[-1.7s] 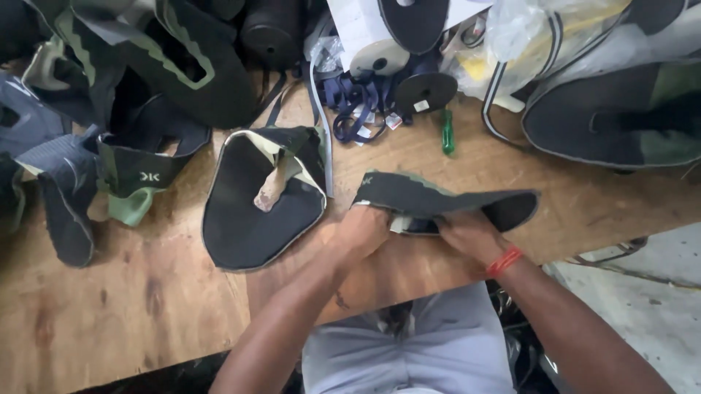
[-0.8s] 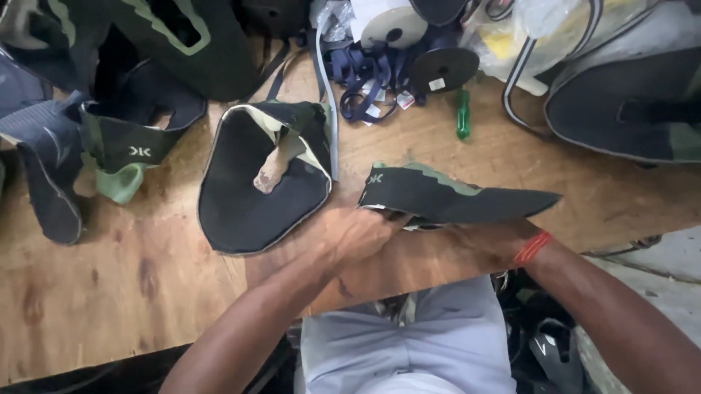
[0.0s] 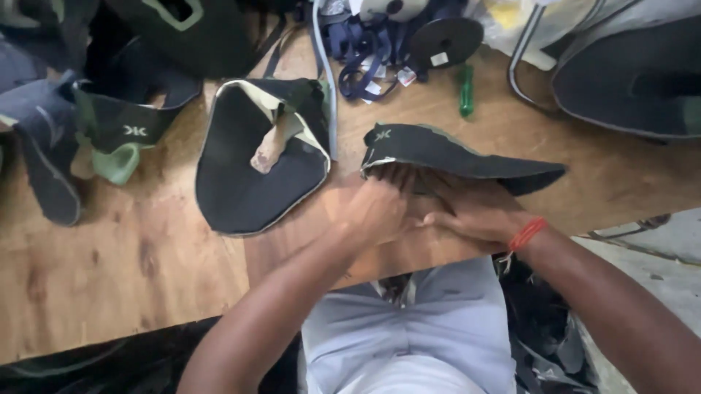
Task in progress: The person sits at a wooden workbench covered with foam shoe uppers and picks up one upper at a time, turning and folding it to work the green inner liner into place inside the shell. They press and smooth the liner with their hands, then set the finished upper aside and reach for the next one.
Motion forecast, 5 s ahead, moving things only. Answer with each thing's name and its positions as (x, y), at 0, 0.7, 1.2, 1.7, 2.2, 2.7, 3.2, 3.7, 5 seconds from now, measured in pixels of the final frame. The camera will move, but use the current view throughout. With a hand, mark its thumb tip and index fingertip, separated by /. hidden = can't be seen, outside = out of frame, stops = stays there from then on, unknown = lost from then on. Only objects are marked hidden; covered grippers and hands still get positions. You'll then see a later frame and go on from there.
black and green shoe upper: (455, 160) (449, 164) (447, 166) (402, 167) (394, 164) (386, 170) (435, 173) (482, 200) (515, 219)
left hand: (419, 226)/(407, 171) (397, 233)/(406, 208) (399, 237)/(428, 208) (362, 181)/(360, 147) (345, 198)/(332, 171) (361, 206)/(338, 166) (389, 234)/(357, 171) (460, 242)/(420, 241) (479, 256)/(469, 233)
right hand: (426, 222)/(420, 169) (429, 192)/(412, 175) (394, 225)/(381, 197) (387, 208)/(395, 181) (378, 225)/(386, 175) (370, 236)/(366, 189) (402, 222)/(401, 201) (483, 223)/(496, 188) (531, 236)/(526, 210)

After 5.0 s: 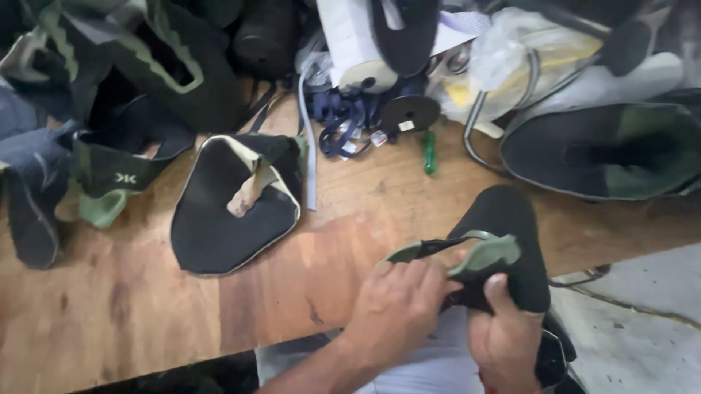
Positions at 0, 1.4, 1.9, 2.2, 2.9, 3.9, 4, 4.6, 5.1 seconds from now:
black and green shoe upper: (487, 257) (447, 295) (462, 316) (503, 266) (521, 243) (603, 272) (583, 278) (445, 279) (605, 141)
left hand: (457, 293)/(447, 271) (469, 322)/(478, 263) (436, 298)/(456, 272) (418, 257)/(428, 242) (483, 275)/(494, 228) (514, 374)/(497, 342) (516, 378)/(505, 348) (412, 226)/(407, 229) (345, 275)/(345, 275)
right hand: (503, 273)/(497, 249) (490, 273)/(463, 256) (502, 282)/(457, 282) (519, 266)/(497, 247) (508, 261)/(505, 241) (611, 219)/(569, 247) (593, 219)/(560, 242) (468, 261)/(461, 241) (628, 177)/(668, 175)

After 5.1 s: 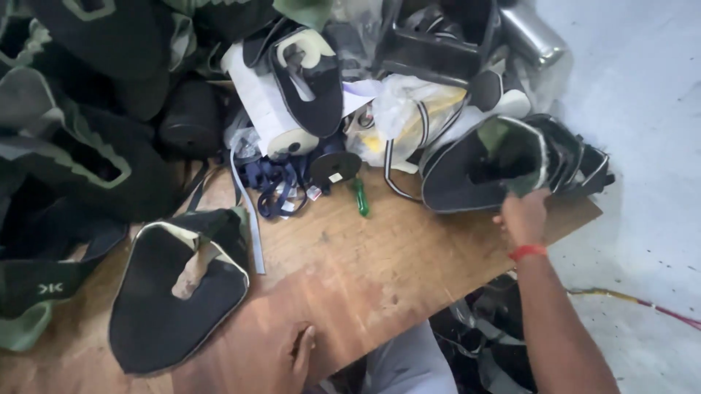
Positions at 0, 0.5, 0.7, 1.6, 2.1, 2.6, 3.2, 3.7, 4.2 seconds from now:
black and green shoe upper: (181, 287) (181, 287) (181, 287) (369, 278) (367, 262) (348, 268) (243, 256) (339, 219) (343, 223)
left hand: (310, 332)/(310, 332) (308, 330)/(309, 327) (258, 314)/(250, 308) (322, 313)/(341, 282) (312, 292)/(346, 267) (362, 315)/(372, 299) (318, 284)/(316, 254) (330, 265)/(325, 252) (327, 275)/(325, 257)
right hand: (515, 188)/(541, 181) (502, 193)/(541, 196) (491, 199)/(480, 215) (411, 305)/(408, 263) (455, 286)/(454, 267) (394, 205)/(393, 207) (407, 221)/(402, 220) (350, 246)/(343, 235) (350, 257)/(348, 239)

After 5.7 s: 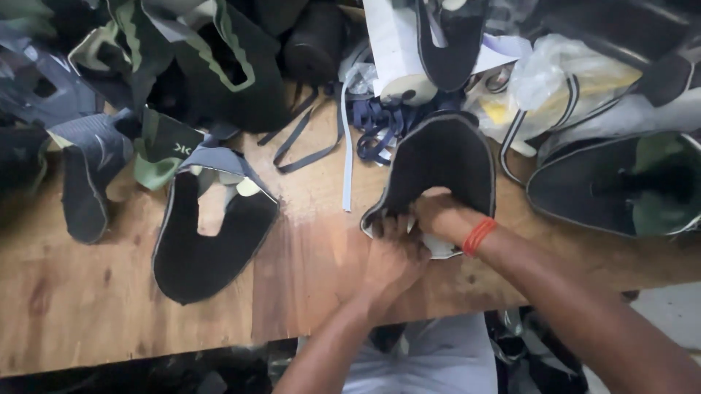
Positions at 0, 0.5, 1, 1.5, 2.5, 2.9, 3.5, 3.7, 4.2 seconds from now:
black and green shoe upper: (433, 184) (444, 221) (441, 223) (407, 194) (430, 237) (426, 230) (415, 233) (417, 232) (424, 255)
left hand: (424, 251)/(418, 221) (424, 255)/(423, 231) (416, 263)/(419, 239) (388, 237)/(394, 224) (420, 241)/(414, 201) (427, 221)/(421, 195) (408, 236)/(405, 232) (413, 235)/(411, 238) (389, 273)/(394, 266)
right hand: (424, 216)/(424, 217) (425, 242)/(421, 238) (427, 241)/(424, 234) (429, 267)/(423, 255) (443, 265)/(436, 239) (439, 262)/(433, 236) (427, 278)/(426, 259) (429, 268)/(425, 247) (432, 283)/(420, 246)

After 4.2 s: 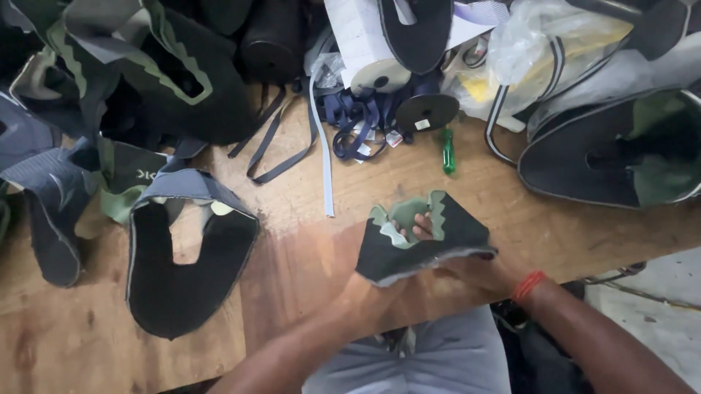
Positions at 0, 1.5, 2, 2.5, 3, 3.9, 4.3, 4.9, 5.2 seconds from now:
black and green shoe upper: (422, 239) (371, 211) (376, 209) (382, 215) (382, 215) (377, 223) (383, 236) (381, 225) (379, 222)
left hand: (387, 261)/(392, 253) (391, 222)/(393, 216) (388, 218)/(389, 210) (418, 229)/(410, 197) (402, 217)/(401, 201) (377, 230)/(386, 214) (376, 241)/(379, 222) (377, 236)/(380, 210) (384, 239)/(387, 223)
right hand: (432, 267)/(416, 231) (410, 244)/(409, 217) (418, 230)/(417, 215) (426, 220)/(417, 211) (424, 210)/(420, 202) (417, 246)/(414, 234) (414, 258)/(404, 237) (404, 267)/(402, 240) (403, 270)/(402, 230)

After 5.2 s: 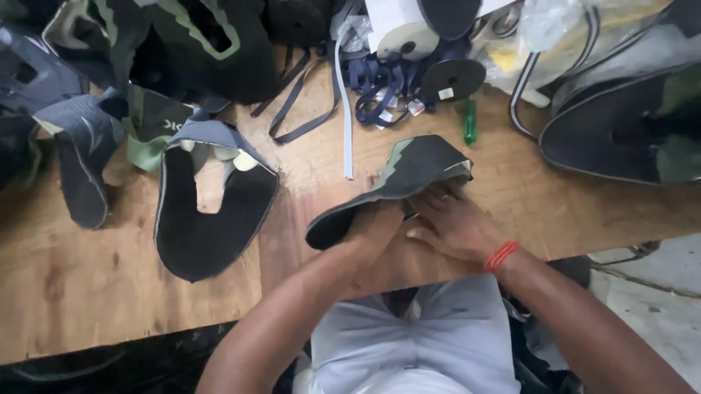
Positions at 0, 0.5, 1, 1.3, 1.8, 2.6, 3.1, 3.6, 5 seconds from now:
black and green shoe upper: (394, 186) (409, 186) (395, 188) (428, 152) (446, 172) (468, 180) (474, 179) (476, 185) (483, 187)
left hand: (397, 204)/(401, 190) (408, 232)/(410, 221) (446, 238)/(437, 200) (419, 198)/(389, 161) (412, 191)/(410, 179) (407, 189)/(405, 183) (422, 198)/(420, 188) (409, 208)/(420, 193) (433, 263)/(433, 209)
right hand: (415, 233)/(416, 194) (413, 199)/(409, 190) (452, 171)/(449, 137) (449, 175)/(448, 166) (420, 204)/(399, 182) (418, 192)/(429, 173) (442, 182)/(445, 161) (450, 183)/(442, 166) (461, 200)/(442, 180)

